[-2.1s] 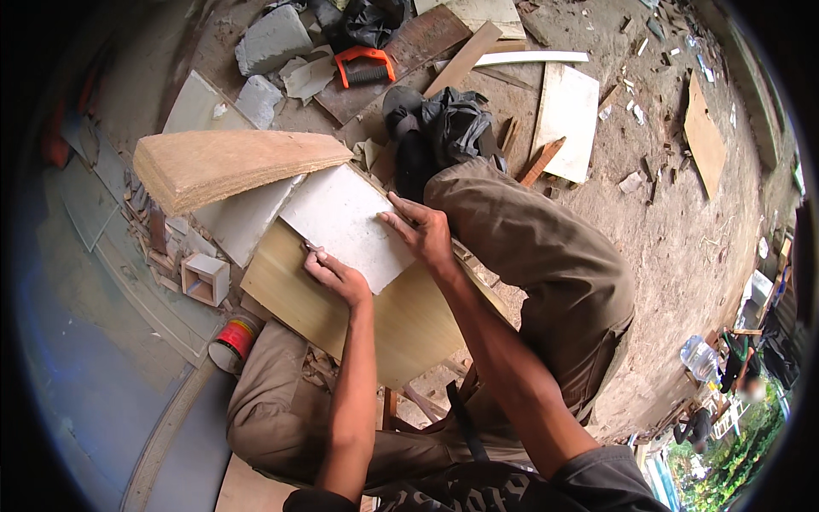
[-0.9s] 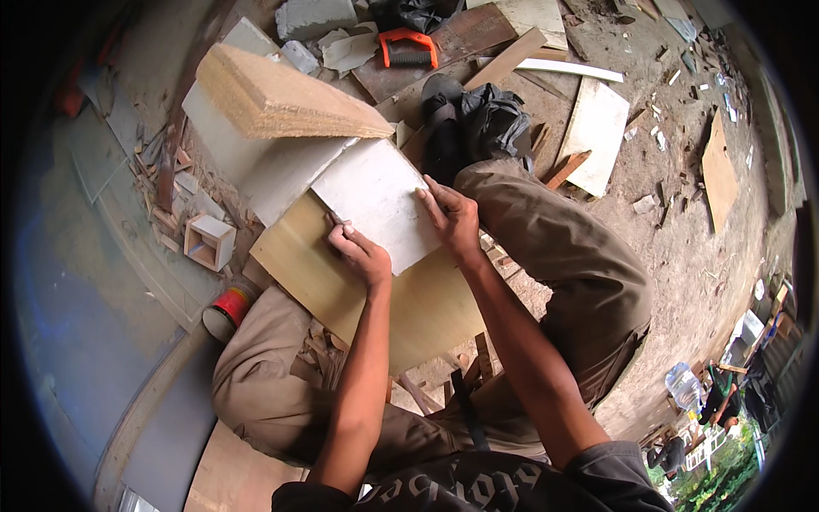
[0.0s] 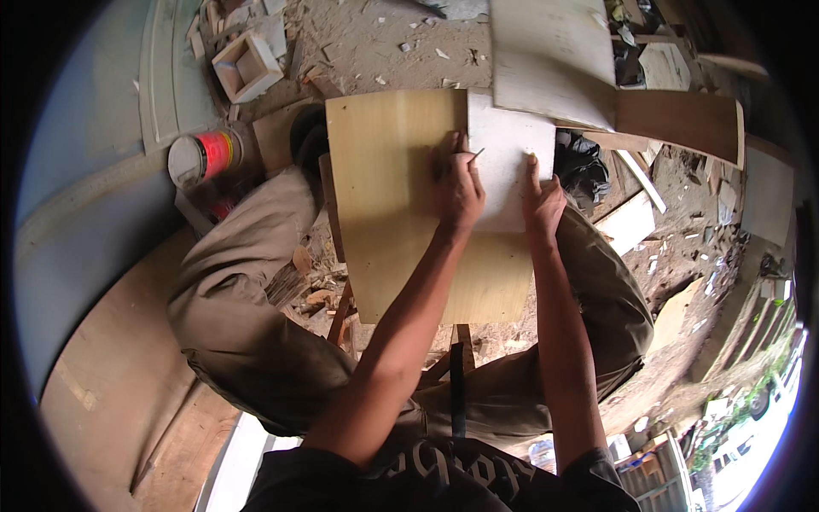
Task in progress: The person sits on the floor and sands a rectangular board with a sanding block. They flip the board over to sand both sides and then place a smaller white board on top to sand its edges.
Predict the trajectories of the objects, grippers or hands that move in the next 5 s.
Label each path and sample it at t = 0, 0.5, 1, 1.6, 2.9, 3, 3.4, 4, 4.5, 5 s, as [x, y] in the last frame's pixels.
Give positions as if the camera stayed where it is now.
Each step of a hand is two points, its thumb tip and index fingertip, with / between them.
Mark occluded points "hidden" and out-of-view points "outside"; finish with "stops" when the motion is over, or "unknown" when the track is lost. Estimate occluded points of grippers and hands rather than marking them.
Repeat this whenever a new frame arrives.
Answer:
white board assembly with attached plywood panels: [508, 156] [512, 137] [507, 153] [505, 162] hidden hidden [502, 162] [507, 158] stops
small thin metal blade: [477, 154] [484, 164] [450, 89] hidden [450, 89] [454, 94] [456, 93] [458, 90] [463, 92] [467, 94]
left hand: [473, 160]/[471, 156] [482, 166]/[479, 163] [456, 105]/[455, 96] [459, 103]/[454, 105] [455, 102]/[451, 101] [457, 103]/[455, 95] [456, 126]/[455, 117] [462, 103]/[460, 94] [459, 174]/[463, 159] [464, 107]/[465, 93]
right hand: [527, 163]/[544, 179] [497, 172]/[504, 138] [491, 172]/[497, 135] [483, 169]/[491, 133] unknown

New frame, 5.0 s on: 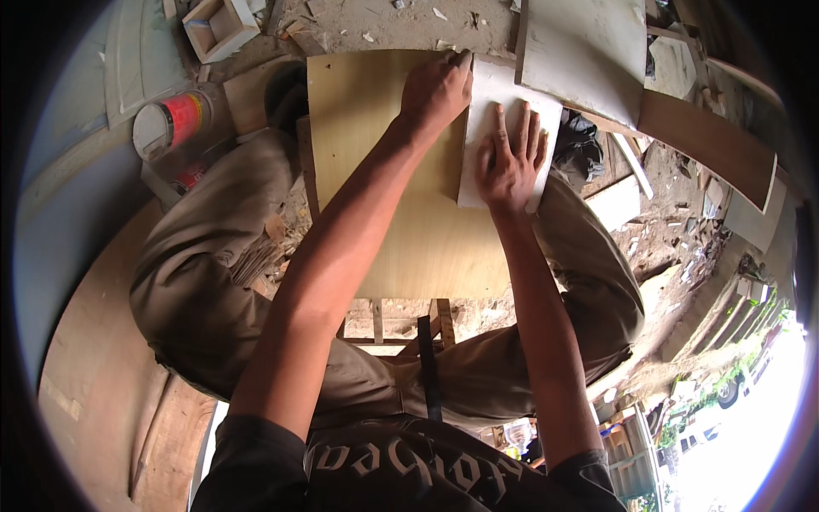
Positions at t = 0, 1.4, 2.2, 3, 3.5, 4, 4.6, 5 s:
small thin metal blade: [470, 56] hidden [469, 54] [468, 53] [467, 52] [441, 66] [409, 87] [388, 102]
left hand: [465, 69]/[467, 55] [458, 122]/[464, 103] [464, 72]/[471, 55] [455, 93]/[459, 76] [462, 66]/[463, 53] [465, 80]/[468, 70] [445, 199]/[458, 183] [394, 121]/[388, 98]

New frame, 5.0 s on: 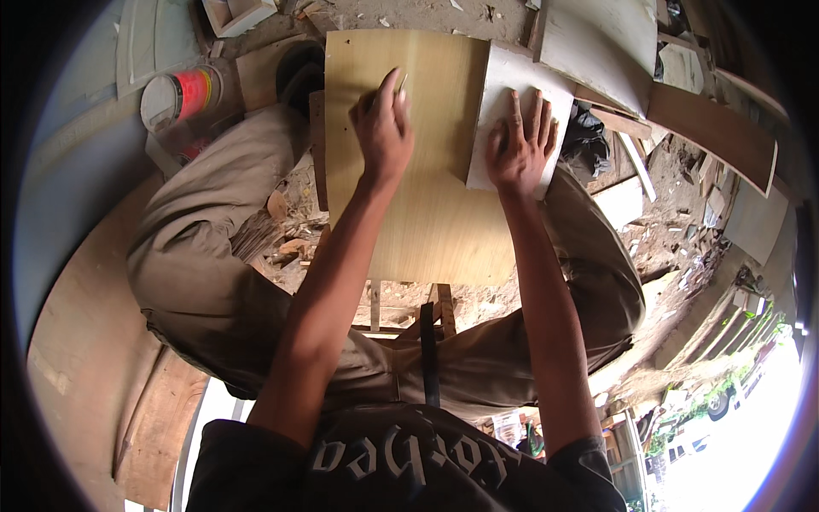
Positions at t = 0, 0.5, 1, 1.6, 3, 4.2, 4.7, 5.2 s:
white board assembly with attached plywood panels: [520, 115] [524, 118] [523, 132] [532, 144] [537, 144] [537, 144] [537, 144] [517, 128]
small thin metal blade: [403, 82] [423, 71] [422, 71] [421, 70] hidden [406, 71] stops
left hand: [407, 102]/[404, 78] [418, 81]/[413, 76] [418, 81]/[413, 75] [415, 82]/[411, 74] [423, 90]/[403, 70] [411, 77]/[401, 72] stops
right hand: [499, 126]/[515, 91] [513, 131]/[572, 139] [523, 147]/[563, 165] [542, 162]/[562, 178] [409, 62]/[438, 37] [438, 97]/[475, 69] [449, 114]/[474, 85] [530, 128]/[561, 141]

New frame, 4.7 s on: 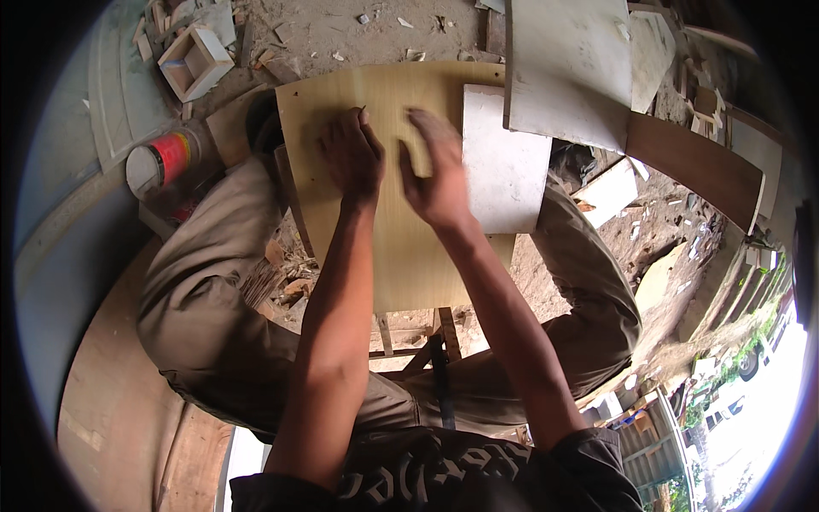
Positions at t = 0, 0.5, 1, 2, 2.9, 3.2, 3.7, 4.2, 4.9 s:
white board assembly with attached plywood panels: [504, 159] [486, 140] [489, 133] [471, 138] [464, 134] [461, 134] stops
small thin metal blade: [363, 109] [366, 107] [369, 108] [422, 132] [410, 127] [407, 128] [408, 118] stops
left hand: [366, 116]/[359, 115] [366, 114]/[363, 112] [370, 116]/[366, 112] [425, 135]/[423, 133] [414, 131]/[405, 130] [411, 133]/[404, 130] [411, 125]/[406, 121] stops
right hand: [405, 148]/[425, 112] [498, 139]/[535, 143] [505, 127]/[538, 120] [502, 151]/[525, 130] [504, 144]/[514, 122] [502, 144]/[514, 123] [489, 158]/[518, 135] [479, 163]/[505, 145] [488, 164]/[509, 145]

